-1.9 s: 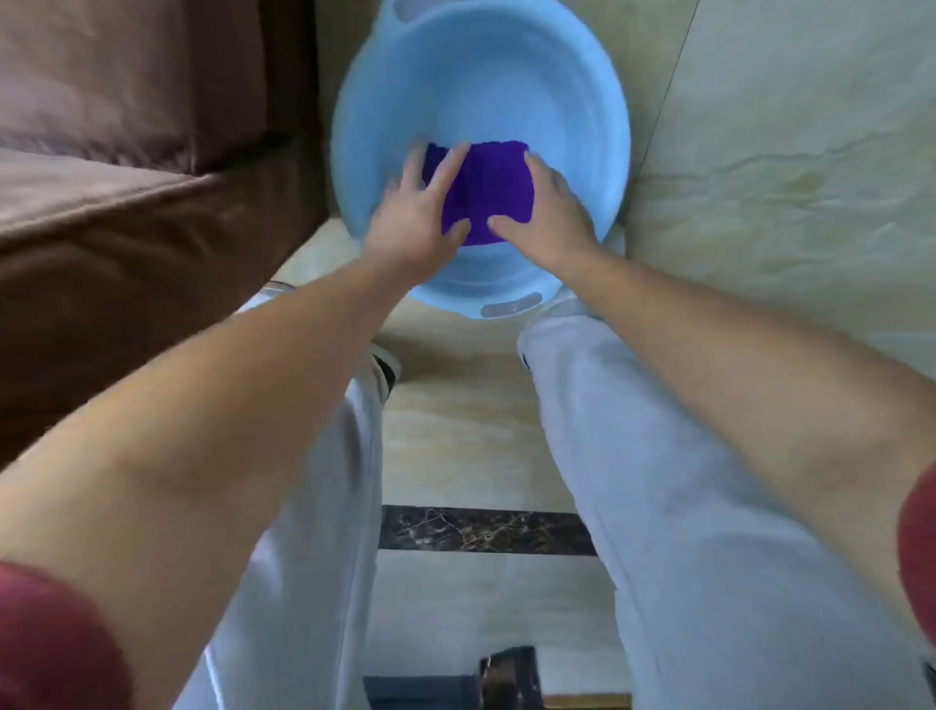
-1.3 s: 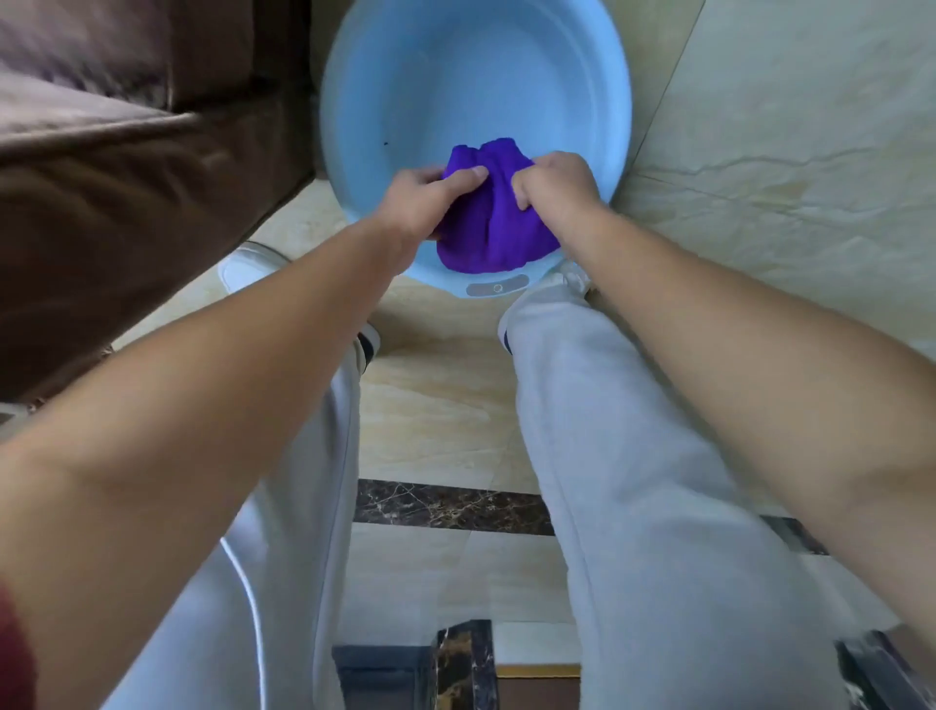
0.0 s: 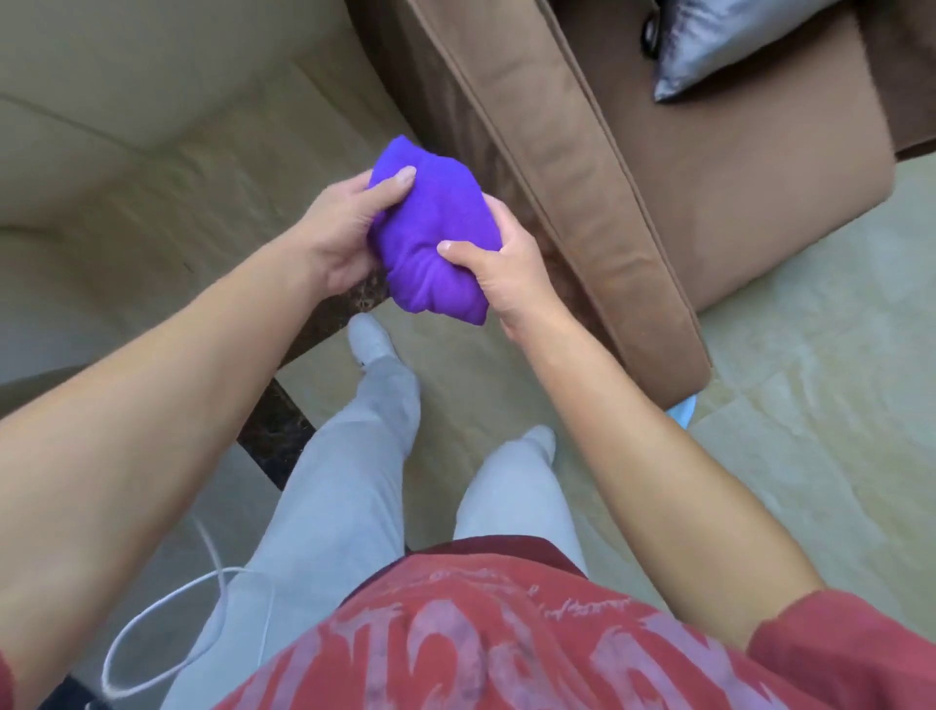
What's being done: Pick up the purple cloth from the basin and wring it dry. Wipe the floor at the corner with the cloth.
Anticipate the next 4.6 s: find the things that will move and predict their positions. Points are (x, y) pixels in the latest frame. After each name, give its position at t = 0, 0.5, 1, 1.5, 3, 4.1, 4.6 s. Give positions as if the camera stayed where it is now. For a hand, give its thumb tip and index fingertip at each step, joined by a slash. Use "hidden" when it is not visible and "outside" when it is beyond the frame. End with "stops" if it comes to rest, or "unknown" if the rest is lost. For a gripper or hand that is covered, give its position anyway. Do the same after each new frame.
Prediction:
purple cloth: (434, 231) (299, 72) (325, 97) (325, 64) (107, 223) (160, 354) (139, 387)
left hand: (414, 179)/(427, 179) (277, 60)/(275, 59) (309, 98)/(304, 96) (269, 204)/(236, 183) (209, 316)/(173, 334) (207, 395)/(181, 426) (163, 439)/(144, 457)
right hand: (441, 254)/(462, 207) (313, 75)/(315, 48) (340, 93)/(336, 68) (331, 88)/(336, 67) (129, 234)/(108, 225) (179, 351)/(161, 358) (160, 388)/(136, 384)

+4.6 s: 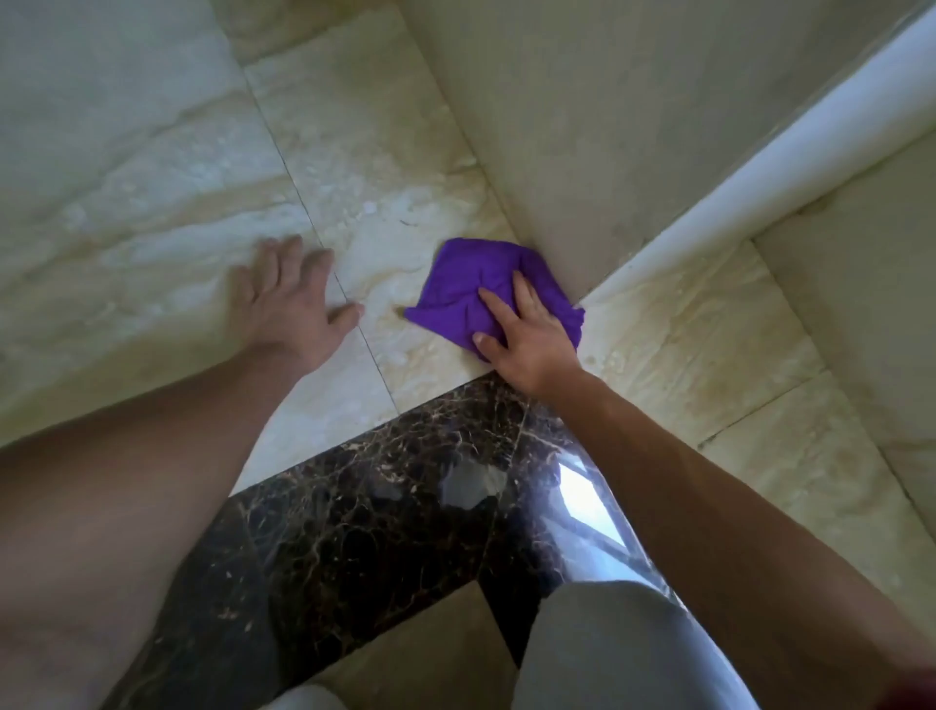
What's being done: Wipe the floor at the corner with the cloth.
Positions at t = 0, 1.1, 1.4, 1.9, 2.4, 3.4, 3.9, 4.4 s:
purple cloth: (486, 293) (353, 25) outside outside outside (451, 246) (539, 438) hidden
left hand: (358, 303)/(322, 250) (281, 180)/(223, 150) (283, 182)/(224, 151) (284, 183)/(224, 152) (283, 181)/(225, 153) (258, 201)/(211, 171) (518, 372)/(498, 379) unknown
right hand: (477, 332)/(488, 286) (350, 60)/(356, 24) (327, 15)/outside (222, 27)/outside (264, 26)/outside (473, 275)/(453, 241) (563, 413)/(527, 393) unknown

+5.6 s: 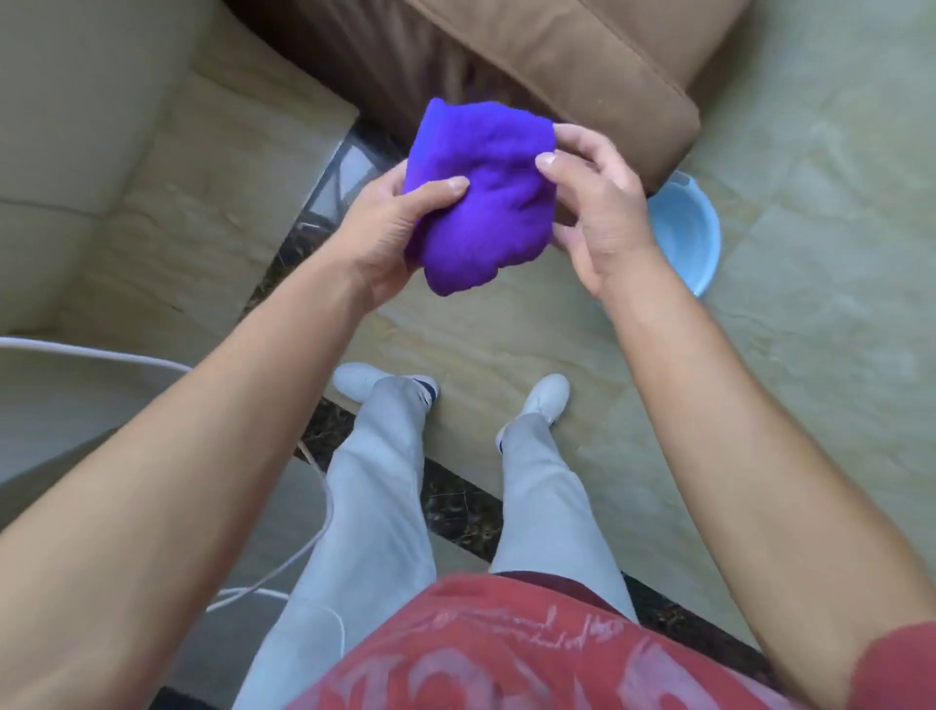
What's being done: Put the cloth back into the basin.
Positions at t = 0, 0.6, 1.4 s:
purple cloth: (480, 190) (789, 240) (660, 249)
left hand: (465, 197)/(467, 174) (813, 217)/(762, 224) (662, 240)/(647, 235)
right hand: (541, 165)/(546, 143) (812, 237)/(787, 228) (676, 247)/(674, 252)

